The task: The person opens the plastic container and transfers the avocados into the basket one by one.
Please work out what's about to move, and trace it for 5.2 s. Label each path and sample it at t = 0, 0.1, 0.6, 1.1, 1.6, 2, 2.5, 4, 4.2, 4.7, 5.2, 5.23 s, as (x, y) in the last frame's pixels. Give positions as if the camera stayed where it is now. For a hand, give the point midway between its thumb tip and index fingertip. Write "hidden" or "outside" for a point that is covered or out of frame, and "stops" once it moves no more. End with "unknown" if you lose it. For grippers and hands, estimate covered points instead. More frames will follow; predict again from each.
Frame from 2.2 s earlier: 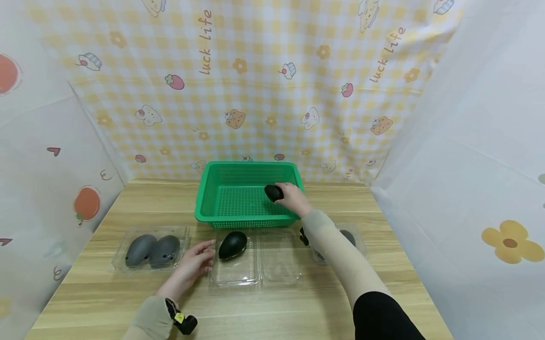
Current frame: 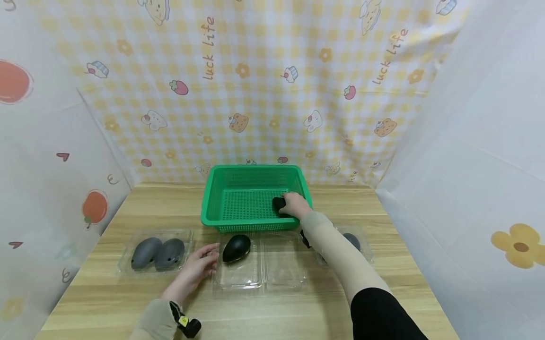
right hand: (277, 203) (276, 203) (276, 204) (268, 200) (244, 221) (229, 248) (226, 256) stops

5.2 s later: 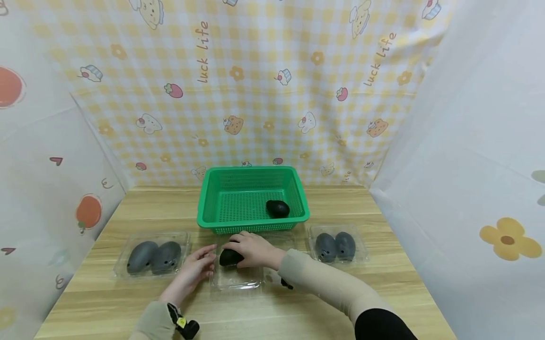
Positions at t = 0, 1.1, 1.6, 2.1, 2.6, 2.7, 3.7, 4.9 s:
dark avocado: (232, 254) (234, 246) (238, 233) (242, 219) (249, 203) (252, 200) (255, 195) (257, 207)
right hand: (225, 259) (228, 249) (232, 235) (236, 222) (244, 206) (246, 201) (249, 198) (251, 212)

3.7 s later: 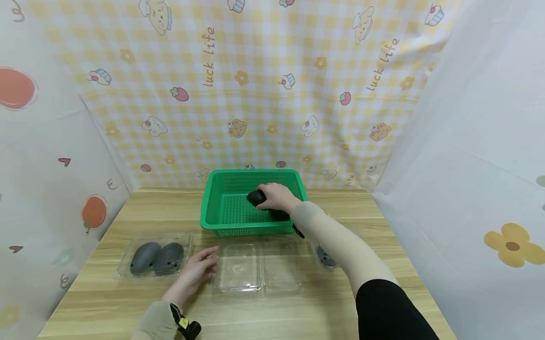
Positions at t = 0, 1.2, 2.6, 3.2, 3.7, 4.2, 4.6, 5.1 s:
dark avocado: (258, 197) (260, 209) (261, 214) stops
right hand: (252, 200) (255, 214) (257, 218) (258, 210) (267, 212) (274, 228) (274, 229) (285, 219)

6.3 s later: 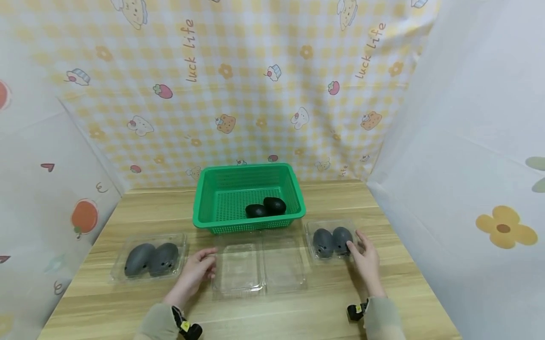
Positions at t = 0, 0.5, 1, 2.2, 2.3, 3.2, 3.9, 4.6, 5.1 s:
open clear plastic clamshell container: (261, 267) (259, 266) (258, 258) (193, 196) (188, 195) (140, 183) (151, 192) (158, 195) (165, 194)
left hand: (211, 256) (212, 253) (206, 247) (136, 200) (131, 198) (114, 204) (122, 217) (133, 211) (139, 209)

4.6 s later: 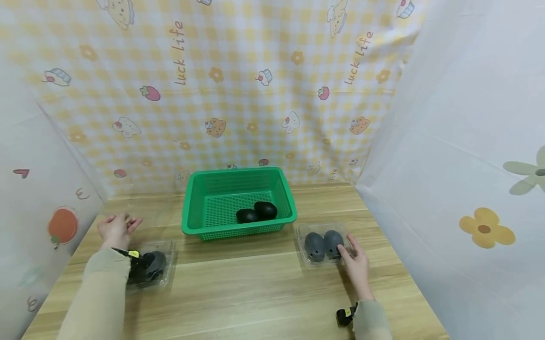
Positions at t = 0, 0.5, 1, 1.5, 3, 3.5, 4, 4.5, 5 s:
open clear plastic clamshell container: (145, 201) (152, 201) (153, 201) (153, 201) (151, 211) stops
clear plastic container with two avocados: (324, 246) (324, 246) (324, 246) (324, 246) (324, 246) (324, 245) (314, 250) (298, 258) (273, 262)
left hand: (117, 219) (124, 217) (122, 219) (122, 214) (134, 223) (177, 212) (230, 257) (243, 271) (238, 269)
right hand: (343, 241) (342, 241) (342, 241) (343, 241) (343, 241) (342, 241) (333, 245) (315, 251) (290, 255)

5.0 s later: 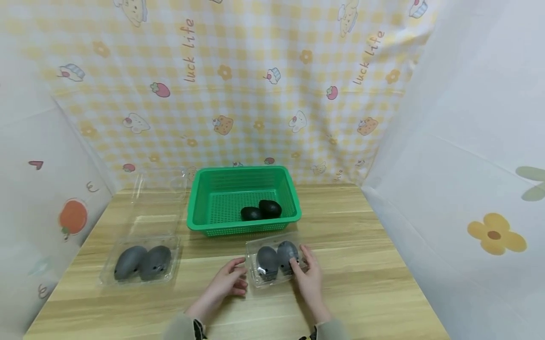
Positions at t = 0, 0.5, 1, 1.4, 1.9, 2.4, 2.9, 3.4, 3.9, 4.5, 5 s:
clear plastic container with two avocados: (277, 261) (255, 263) (250, 264) stops
left hand: (241, 266) (225, 264) (216, 262) (216, 262) (216, 261) (215, 261) (214, 261) (214, 262) (215, 265) stops
right hand: (293, 254) (274, 257) (267, 264) (242, 274) (230, 280) (229, 277) (230, 274) (230, 272) (231, 266) (232, 261) (230, 262)

